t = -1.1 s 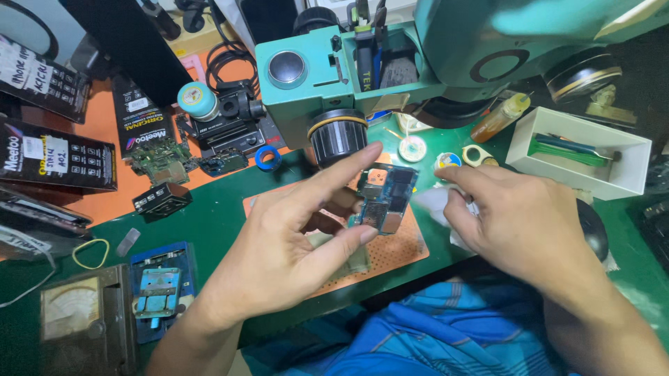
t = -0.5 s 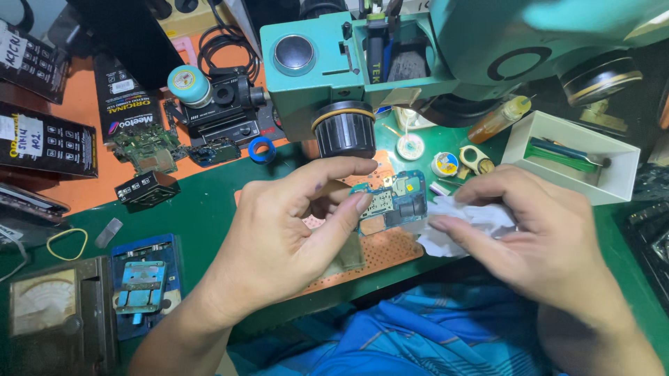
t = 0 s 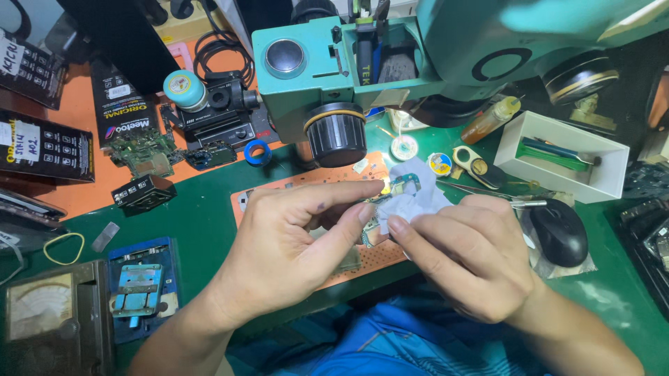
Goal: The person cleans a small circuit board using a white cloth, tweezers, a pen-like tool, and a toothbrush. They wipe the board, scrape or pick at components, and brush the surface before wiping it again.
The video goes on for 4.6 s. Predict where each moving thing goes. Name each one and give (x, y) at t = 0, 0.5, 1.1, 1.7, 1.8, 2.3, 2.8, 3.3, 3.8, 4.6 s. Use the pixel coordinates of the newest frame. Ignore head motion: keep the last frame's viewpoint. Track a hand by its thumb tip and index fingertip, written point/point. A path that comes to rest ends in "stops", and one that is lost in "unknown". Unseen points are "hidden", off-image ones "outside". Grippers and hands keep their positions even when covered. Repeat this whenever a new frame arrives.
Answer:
white cloth: (416, 196) (432, 230) (423, 193) (414, 194) (414, 194) (451, 221) (440, 212) (438, 214) stops
left hand: (367, 211)/(379, 191) (361, 206)/(371, 168) (362, 208)/(360, 151) (355, 207)/(342, 135) (356, 208)/(344, 136) (349, 199)/(352, 154) (369, 248)/(367, 169) (365, 225)/(364, 176) (366, 233)/(364, 178) (364, 233)/(364, 179)
right hand: (415, 250)/(398, 222) (436, 251)/(425, 230) (429, 244)/(413, 217) (435, 245)/(415, 216) (436, 248)/(418, 225) (423, 234)/(422, 167) (406, 226)/(408, 165) (404, 229)/(407, 169) stops

